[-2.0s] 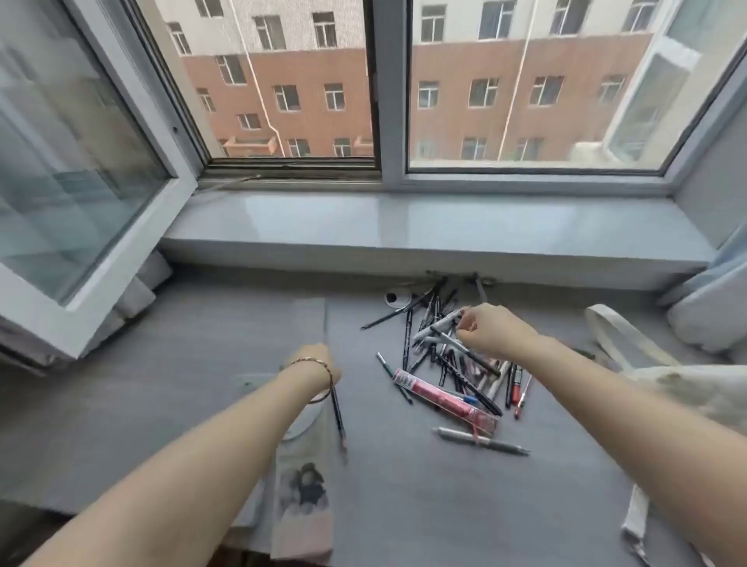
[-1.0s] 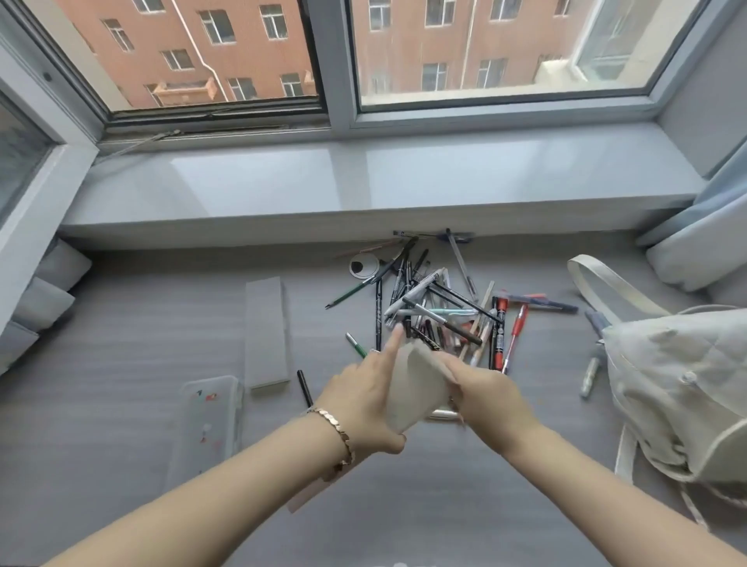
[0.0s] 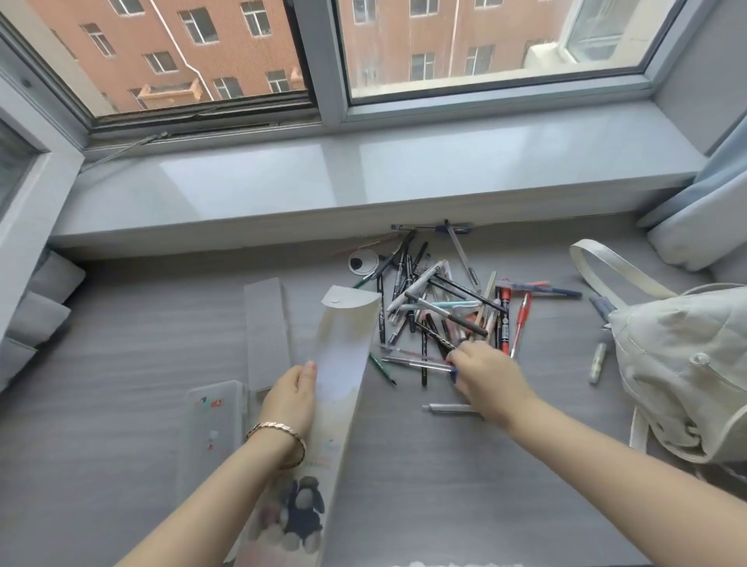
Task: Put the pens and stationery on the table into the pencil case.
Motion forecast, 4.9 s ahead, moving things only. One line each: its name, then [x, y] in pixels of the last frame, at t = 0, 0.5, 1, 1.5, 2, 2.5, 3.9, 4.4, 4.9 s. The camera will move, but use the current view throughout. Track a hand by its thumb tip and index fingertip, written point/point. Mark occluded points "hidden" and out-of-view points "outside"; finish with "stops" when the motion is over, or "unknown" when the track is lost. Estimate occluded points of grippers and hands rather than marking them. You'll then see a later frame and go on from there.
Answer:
printed pencil case with snap flap: [323, 427] [363, 462] [312, 442] [335, 446] [363, 449] [376, 449] [388, 416] [410, 430] [384, 433]
red pen refill pack: [418, 402] [401, 415] [342, 359] [367, 374] [384, 361] [394, 365] [403, 342] [425, 355] [405, 353]
clear pen with blue cap: [418, 365] [413, 364] [407, 364] [415, 358] [373, 380] [383, 379] [424, 359] hidden hidden
black marker: hidden hidden hidden hidden hidden [490, 345] [412, 363] hidden hidden
red marker and red pen: [512, 321] [512, 321] [512, 321] [512, 321] [512, 321] [512, 321] [518, 337] [447, 345] [418, 367]
left hand: [309, 357]/[305, 390] [371, 375]/[366, 388] [295, 368]/[305, 394] [322, 368]/[325, 398] [353, 369]/[359, 401] [363, 370]/[366, 404] [373, 347]/[379, 375] [402, 348]/[405, 369] [375, 355]/[379, 376]
right hand: [475, 405]/[464, 384] [431, 393]/[401, 389] [430, 371]/[438, 345] [433, 360]/[414, 346] [424, 369]/[387, 320] [462, 321]/[452, 349] [504, 331]/[515, 335] [424, 347]/[432, 332] [457, 337]/[446, 322]

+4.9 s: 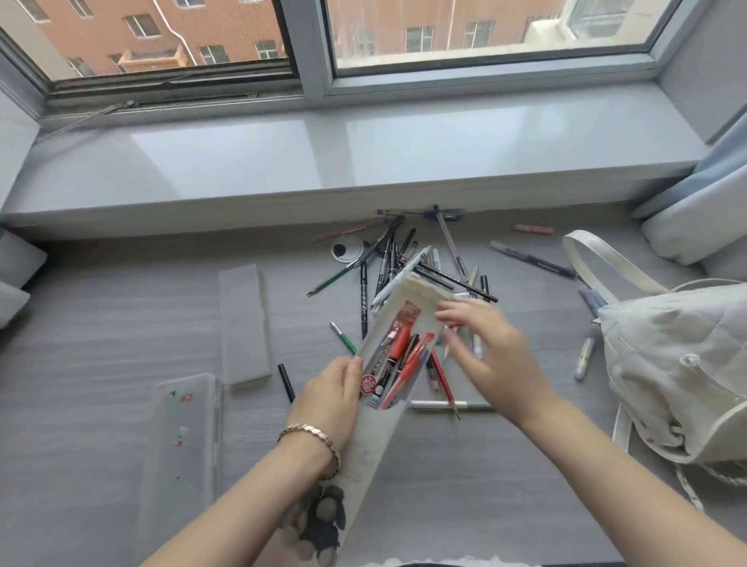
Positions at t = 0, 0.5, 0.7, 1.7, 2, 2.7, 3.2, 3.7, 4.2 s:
printed pencil case with snap flap: [362, 435] [348, 426] [348, 426] [386, 441] [394, 442] [408, 380] [415, 338] [403, 329] [408, 361]
red pen refill pack: [385, 351] [364, 347] [365, 348] [407, 358] [408, 369] hidden hidden hidden hidden
red marker and red pen: [400, 362] [386, 357] [386, 358] [426, 367] [435, 346] [455, 302] [454, 259] [439, 248] [439, 290]
white pen with green grip: [453, 406] [447, 407] [483, 403] [483, 306] [435, 385] [451, 312] [450, 274] [435, 264] [440, 301]
pale pink pen: [480, 342] [480, 342] [480, 342] [498, 300] [420, 386] [439, 318] [437, 283] [423, 274] hidden
slim black pen: [486, 290] [486, 290] [486, 290] [486, 290] [486, 290] [522, 263] [535, 253] [535, 251] [510, 221]
gray and navy pen: [532, 260] [532, 260] [532, 260] [532, 260] [532, 260] [532, 260] [532, 260] [513, 221] [531, 155]
left hand: [355, 351]/[360, 373] [333, 346]/[340, 374] [335, 347]/[340, 373] [381, 354]/[378, 390] [388, 351]/[391, 383] [408, 295]/[412, 326] [405, 264]/[409, 294] [393, 258]/[397, 286] [398, 288]/[404, 315]
right hand: [442, 334]/[431, 318] [474, 409]/[439, 381] [499, 399]/[461, 376] [462, 303]/[459, 289] [424, 329]/[447, 279] [552, 299]/[553, 279] [531, 269]/[514, 248] [525, 261]/[518, 242] [496, 201]/[520, 167]

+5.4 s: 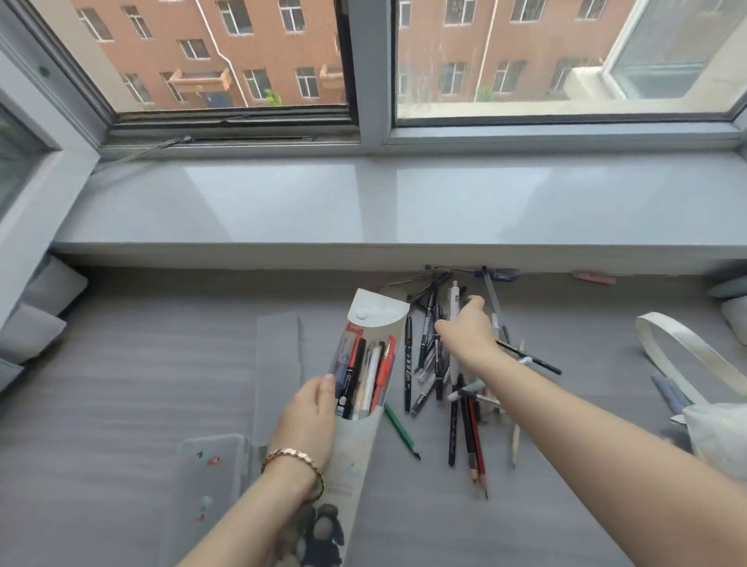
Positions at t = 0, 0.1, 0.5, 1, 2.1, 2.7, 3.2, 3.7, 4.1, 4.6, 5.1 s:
printed pencil case with snap flap: [347, 444] [343, 442] [337, 457] [401, 509] [361, 480] [309, 457] [338, 510] [363, 547] outside outside outside
red marker and red pen: [379, 372] [376, 373] [373, 384] hidden [407, 397] [346, 380] [381, 428] [416, 475] [433, 502] [456, 538] outside
slim black pen: [354, 376] [349, 378] [343, 388] hidden hidden hidden hidden hidden hidden hidden hidden
gray and navy pen: [341, 374] [338, 375] [331, 386] hidden hidden hidden hidden hidden hidden hidden hidden
white marker: [454, 306] [450, 307] [436, 321] [457, 419] [384, 402] [325, 389] [359, 438] [397, 475] [411, 499] [430, 529] [448, 561]
bunch of black markers: hidden hidden [408, 337] [408, 337] [408, 337] [409, 299] [456, 548] outside outside outside outside
left hand: [326, 369]/[338, 394] [322, 370]/[335, 394] [318, 378]/[329, 408] [398, 403]/[400, 438] [346, 388]/[351, 428] [286, 383]/[292, 418] [316, 422]/[325, 461] [354, 443]/[357, 487] [394, 463]/[398, 509] [411, 470]/[407, 513] [413, 512]/[400, 546]
right hand: [447, 325]/[464, 307] [447, 326]/[449, 325] [425, 337]/[436, 328] [439, 354]/[448, 341] [420, 330]/[406, 319] [414, 311]/[417, 301] [419, 471]/[428, 496] [495, 415]/[479, 428] [464, 418]/[478, 401] [464, 495]/[464, 427] [517, 545]/[511, 468]

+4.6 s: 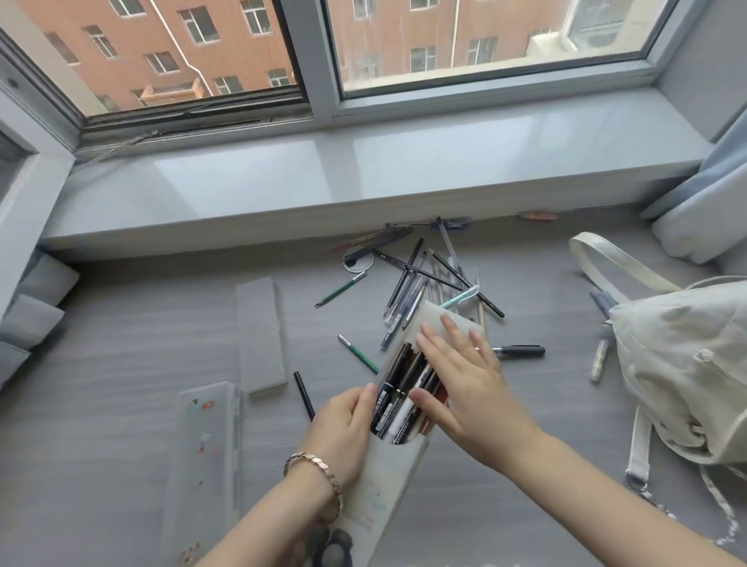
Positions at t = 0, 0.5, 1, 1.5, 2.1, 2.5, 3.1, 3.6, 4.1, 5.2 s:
printed pencil case with snap flap: [385, 462] [374, 500] [381, 504] [389, 491] [384, 454] [382, 451] [385, 472] [390, 462] [407, 459] [386, 472]
red marker and red pen: [417, 430] [439, 456] [442, 471] [446, 475] hidden hidden [442, 472] [472, 463] hidden hidden
white marker: [392, 423] [410, 446] [418, 461] hidden hidden hidden [420, 447] [452, 434] hidden hidden
bunch of black markers: [409, 397] [412, 442] [417, 466] [431, 472] hidden hidden [428, 449] [450, 445] hidden hidden
left hand: [371, 377]/[374, 415] [379, 415]/[372, 445] [388, 430]/[382, 461] [408, 445]/[396, 424] [465, 454]/[460, 444] [460, 471]/[455, 458] [398, 529]/[378, 424] [370, 503]/[352, 423] [403, 493]/[374, 405] [356, 461]/[398, 428]
right hand: [409, 379]/[416, 340] [470, 430]/[461, 371] [490, 398]/[493, 391] [509, 405]/[527, 436] [532, 402]/[540, 437] [534, 399]/[551, 435] [522, 405]/[546, 431] [514, 403]/[529, 431] [496, 396]/[498, 419] [446, 474]/[452, 472]

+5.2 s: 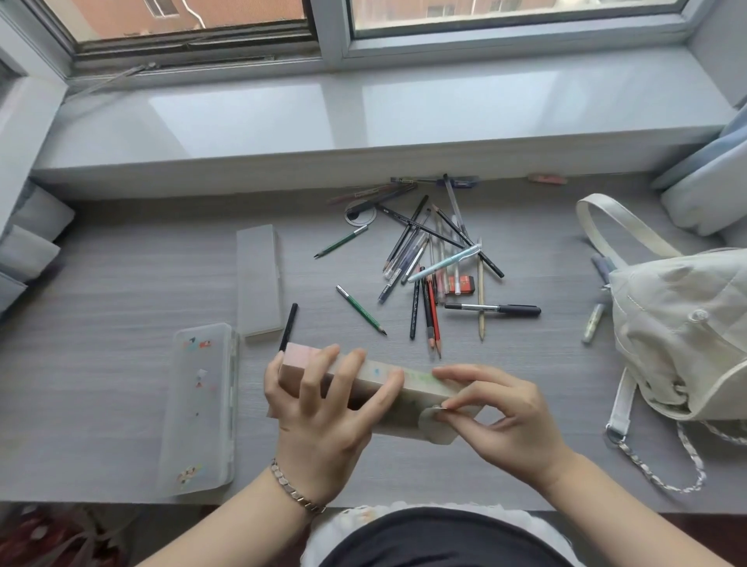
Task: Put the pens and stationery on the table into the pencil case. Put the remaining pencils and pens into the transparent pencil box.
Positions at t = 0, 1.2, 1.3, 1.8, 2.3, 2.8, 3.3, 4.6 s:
printed pencil case with snap flap: [379, 395] [201, 379] [210, 380] [281, 374] [274, 372] stops
slim transparent pencil box: [259, 281] [259, 281] [259, 281] [259, 281] [245, 229] [389, 310] [416, 353] [395, 359]
black pencil: [287, 330] [279, 342] [285, 339] [344, 279] [361, 261] [421, 249] [474, 265] [399, 367]
green pencil: [362, 310] [362, 310] [362, 310] [352, 301] [373, 280] [420, 261] [468, 284] [381, 349]
left hand: [349, 396]/[392, 365] [234, 361]/[189, 381] [246, 364]/[198, 382] [307, 343]/[246, 311] [271, 258]/[233, 254] [405, 328]/[407, 322] [390, 359]/[400, 361] [388, 351]/[377, 333]
right hand: [435, 410]/[442, 408] [284, 349]/[281, 346] [291, 352]/[299, 345] [364, 307]/[363, 300] [377, 295]/[376, 261] [406, 260]/[413, 286] [438, 289]/[418, 308] [424, 365]/[387, 371]

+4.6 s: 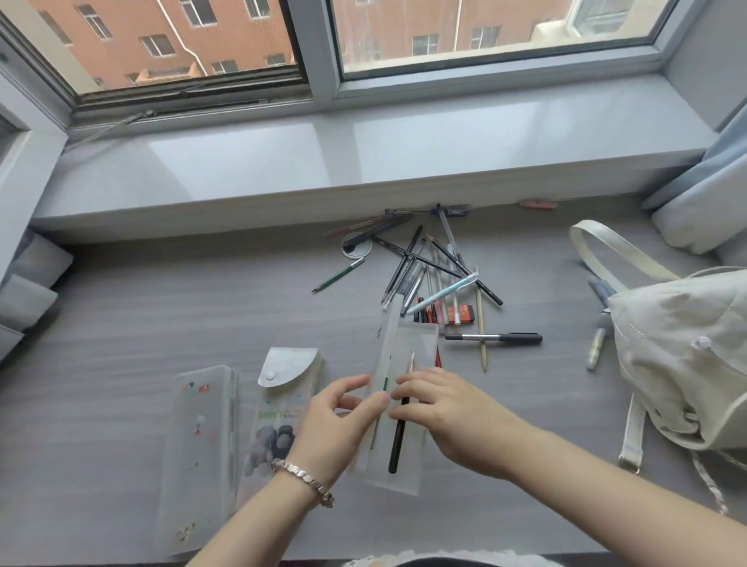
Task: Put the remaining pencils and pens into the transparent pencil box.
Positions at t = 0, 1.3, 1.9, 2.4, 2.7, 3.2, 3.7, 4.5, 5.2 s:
slim transparent pencil box: [397, 403] [385, 345] [382, 319] [386, 302] [378, 300] [363, 293] [356, 301] [323, 309] [359, 337]
black pencil: [402, 419] [374, 349] [372, 334] hidden hidden hidden [349, 315] [311, 316] [350, 347]
pale wooden pencil: [481, 324] hidden [492, 261] [404, 324] [390, 282] [361, 284] [358, 306] [325, 313] [364, 343]
black pencil: [467, 271] [467, 271] [455, 245] [386, 274] [379, 257] [356, 288] [353, 313] [317, 316] [356, 345]
pair of black pencils: [407, 255] [407, 255] [407, 255] [407, 255] [407, 255] [407, 255] [411, 256] [409, 259] [387, 318]
light blue pen: [442, 293] [441, 273] [435, 240] stops
left hand: [390, 398]/[378, 374] [379, 332]/[363, 324] [370, 312]/[356, 304] [396, 312]/[378, 305] [387, 311]/[373, 303] [358, 315]/[348, 303] [343, 298]/[329, 290] [308, 305]/[294, 299] [352, 339]/[340, 328]
right hand: [428, 406]/[390, 413] [469, 296]/[459, 286] [469, 257]/[476, 261] [393, 296]/[382, 295] [375, 322]/[375, 272] [373, 342]/[362, 324] [417, 244]/[414, 234] [405, 257]/[393, 265] [363, 323]/[378, 314]

